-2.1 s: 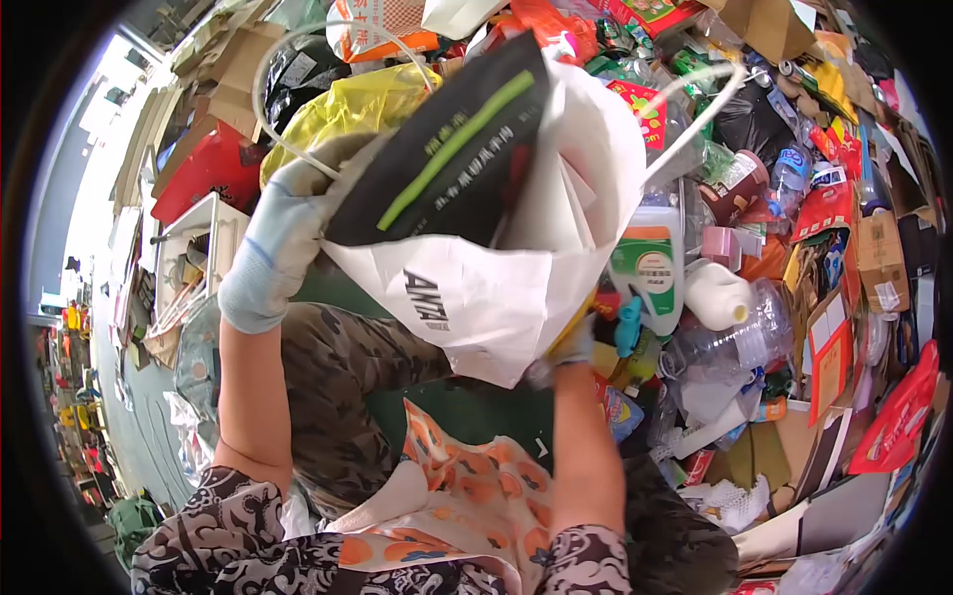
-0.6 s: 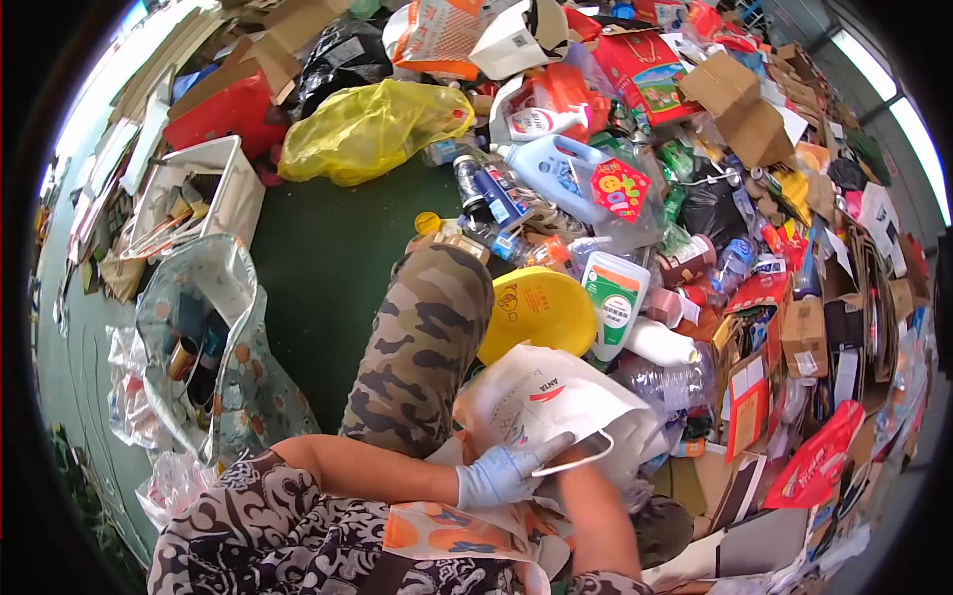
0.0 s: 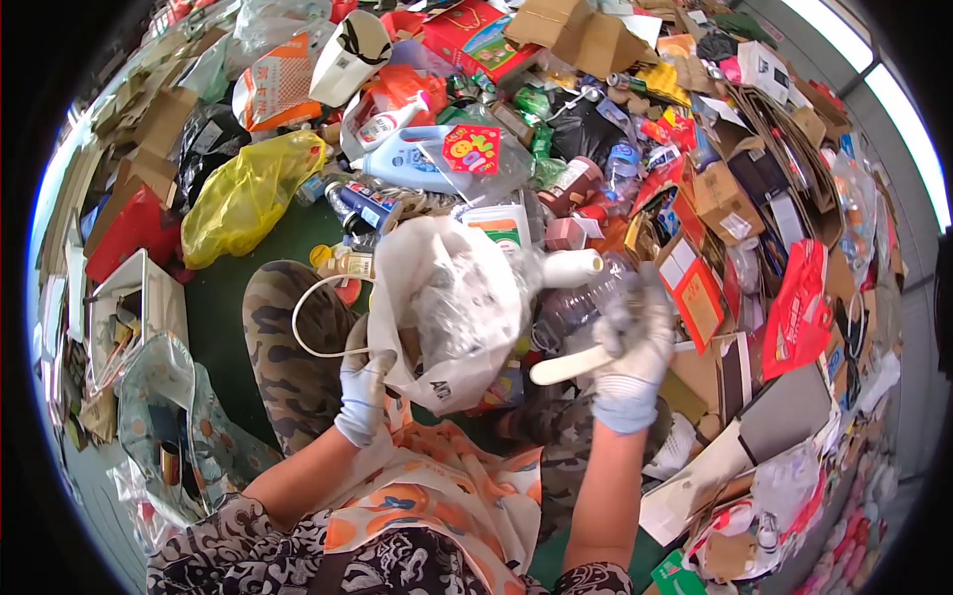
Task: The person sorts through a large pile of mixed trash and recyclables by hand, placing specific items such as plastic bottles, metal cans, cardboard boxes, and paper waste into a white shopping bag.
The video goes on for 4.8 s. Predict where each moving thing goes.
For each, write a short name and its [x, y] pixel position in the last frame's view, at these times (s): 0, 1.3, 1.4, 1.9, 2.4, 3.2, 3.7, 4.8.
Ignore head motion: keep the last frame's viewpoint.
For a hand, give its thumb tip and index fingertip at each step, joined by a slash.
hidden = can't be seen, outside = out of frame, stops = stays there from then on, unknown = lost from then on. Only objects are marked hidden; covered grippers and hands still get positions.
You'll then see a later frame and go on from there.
white ANTA paper shopping bag: [447, 312] [444, 308] [445, 298] [455, 296] [455, 304] [464, 326] [477, 337] [485, 318]
cream-handled utility knife: [573, 364] hidden hidden hidden hidden hidden hidden [680, 402]
white paper sheet: hidden [619, 365] [625, 380] [666, 360] [474, 287] [461, 281] [506, 312] hidden
left hand: [387, 355]/[369, 316] [459, 269]/[475, 239] [450, 263]/[467, 230] [417, 254]/[420, 223] [439, 303]/[446, 287] [423, 296]/[441, 301] [472, 360]/[483, 331] [443, 293]/[452, 284]
right hand: [652, 299]/[649, 275] [566, 365]/[595, 353] [572, 370]/[595, 351] [695, 370]/[692, 362] [513, 271]/[503, 246] [515, 262]/[518, 266] [514, 353]/[511, 331] [731, 406]/[725, 394]

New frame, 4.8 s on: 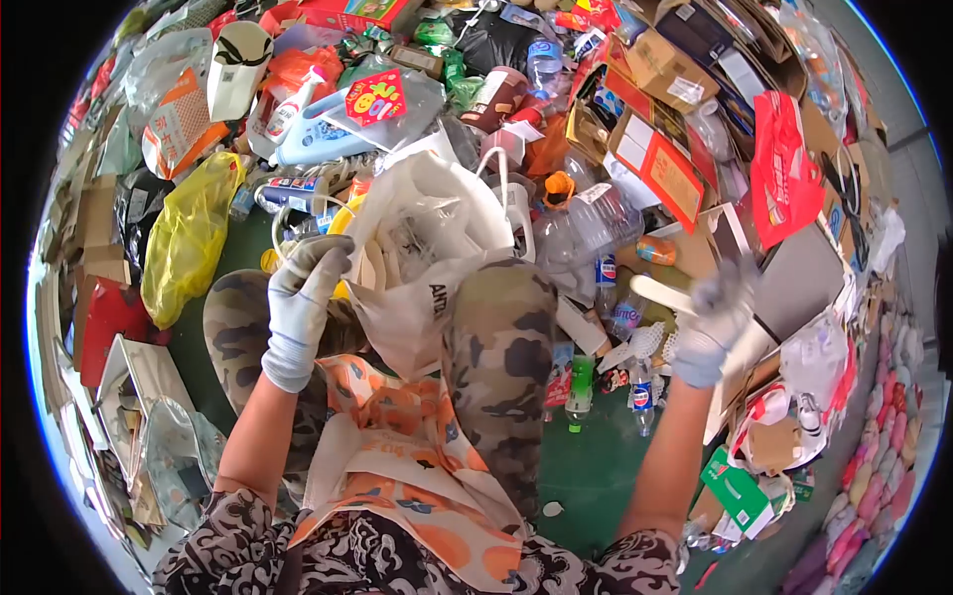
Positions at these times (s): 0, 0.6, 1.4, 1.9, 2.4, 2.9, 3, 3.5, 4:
white ANTA paper shopping bag: [427, 260] [411, 219] stops
cream-handled utility knife: [663, 295] [555, 444] hidden hidden hidden hidden hidden [517, 375] hidden
green plastic bottle: [581, 390] [572, 373] [501, 183] [516, 181] stops
red drink can: hidden hidden hidden [599, 321] [384, 446] [165, 529] [157, 522] hidden hidden
left hand: [330, 254]/[340, 240] [645, 272]/[670, 263] [644, 205]/[649, 198] [618, 222]/[615, 217] [310, 289]/[287, 203] [133, 449]/[131, 410] [124, 407]/[124, 369] [563, 162]/[589, 179] [672, 256]/[662, 267]
right hand: [729, 287]/[717, 273] [558, 404]/[585, 398] [580, 334]/[594, 320] [601, 331]/[600, 323] [293, 275]/[285, 264] [545, 166]/[514, 158] [576, 185]/[545, 176] [559, 322]/[554, 301] [659, 333]/[659, 330]

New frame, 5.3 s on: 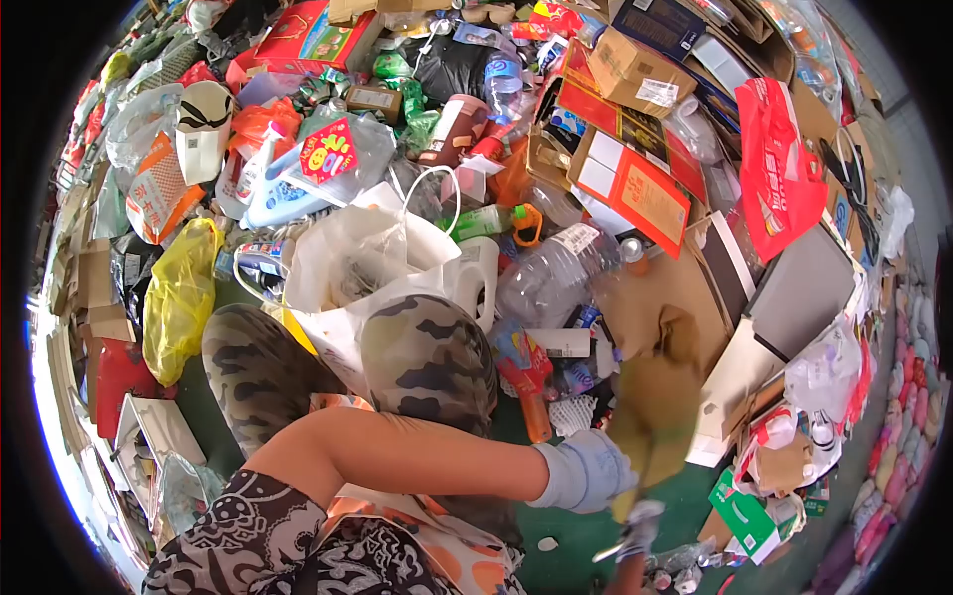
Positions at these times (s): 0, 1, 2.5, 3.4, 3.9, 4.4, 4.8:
olive-brown paper envelope: [655, 416] [552, 474] [548, 459] hidden hidden hidden hidden
flat brown cardboard with dark stripe: [685, 290] [685, 290] [664, 328] [441, 361] hidden hidden hidden
left hand: [608, 494]/[614, 476] [540, 447]/[549, 435] [606, 444]/[607, 434] [462, 358]/[497, 362] unknown
right hand: [644, 511]/[636, 515] [636, 362]/[621, 349] [697, 321]/[694, 311] [860, 397]/[887, 332] unknown

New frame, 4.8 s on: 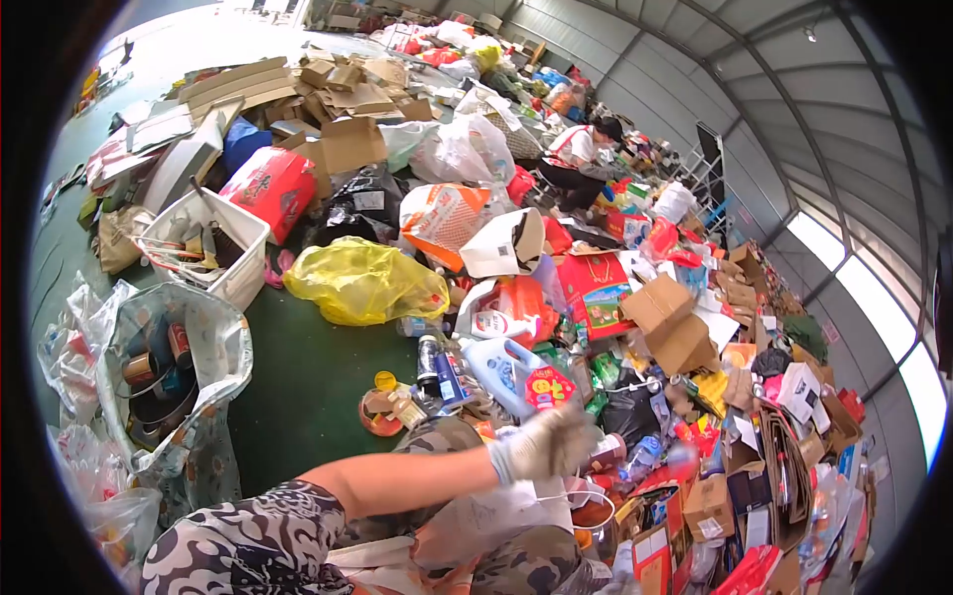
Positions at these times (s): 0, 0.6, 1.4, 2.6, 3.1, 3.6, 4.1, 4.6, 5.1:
metal cleaver with brown handle: hidden hidden hidden hidden outside [664, 523] [611, 414] [351, 398] [183, 354]
left hand: [575, 406]/[589, 419] [650, 594]/outside [623, 577]/[614, 585] outside [626, 593]/outside [649, 523]/[648, 521] [596, 417]/[604, 424] unknown
right hand: [634, 583]/[629, 571] outside outside outside outside [589, 588]/[614, 576] [572, 508]/[592, 492] unknown

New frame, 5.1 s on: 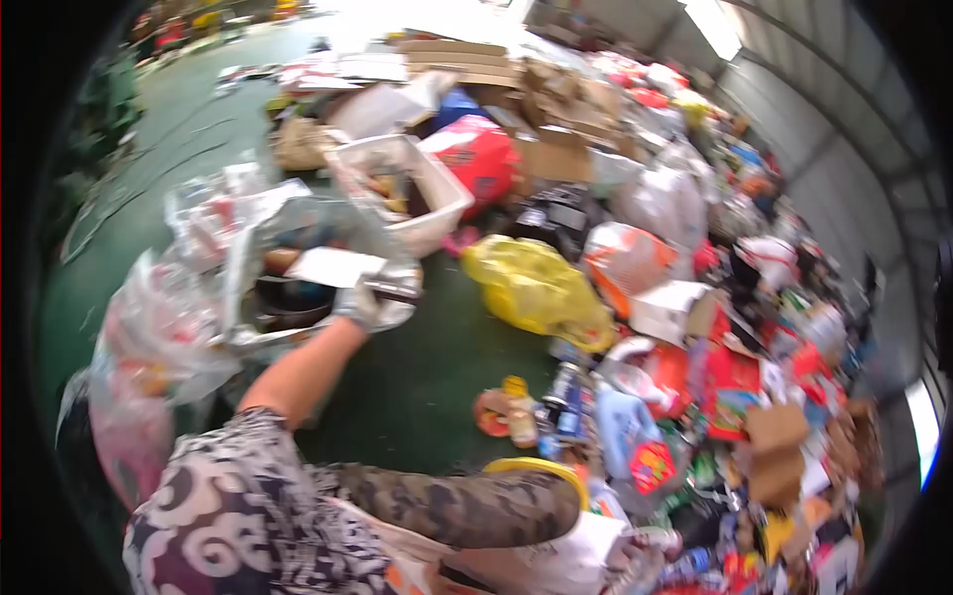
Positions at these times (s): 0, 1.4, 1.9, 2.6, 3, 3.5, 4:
metal cleaver with brown handle: [343, 271] [308, 294] stops
left hand: [367, 270]/[389, 271] [602, 548]/[615, 539] [615, 557]/[620, 544] [650, 530]/[646, 535] [651, 529]/[647, 536] [650, 527]/[647, 534] [659, 522]/[654, 527]
right hand: [645, 547]/[656, 535] [626, 567]/[621, 561] [591, 566]/[594, 556] [589, 555]/[597, 545] [592, 551]/[603, 538] [594, 550]/[606, 534] [603, 536]/[616, 518]

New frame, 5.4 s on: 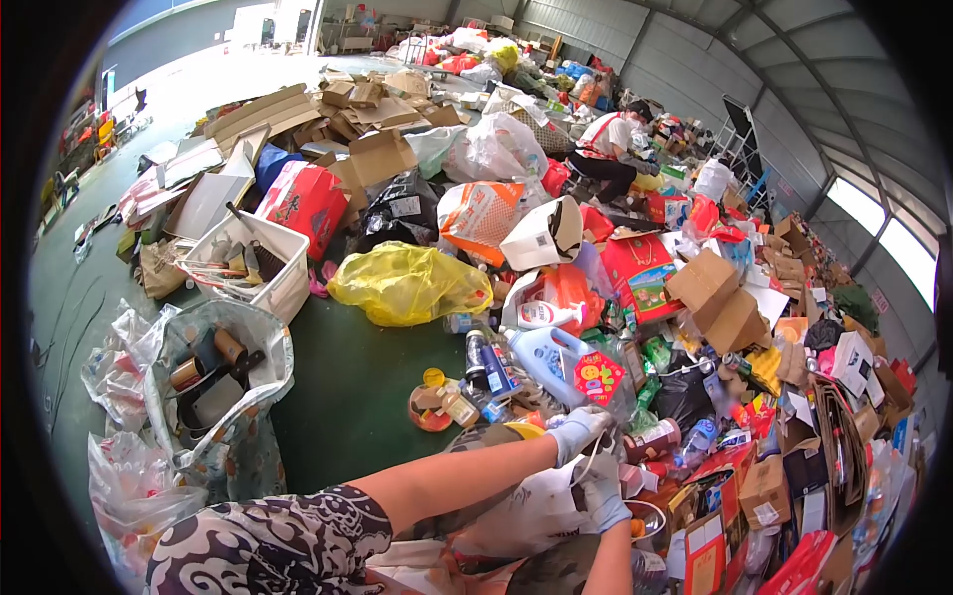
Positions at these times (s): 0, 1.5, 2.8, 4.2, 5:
white ANTA paper shopping bag: [529, 509] [530, 510] [528, 515] [544, 473] [557, 476]
left hand: [616, 418]/[616, 423] [615, 419]/[617, 423] [613, 417]/[611, 424] [558, 434]/[557, 422] [568, 436]/[566, 428]
right hand: [579, 475]/[574, 474] [577, 464]/[576, 462] [570, 466]/[573, 469] outside outside

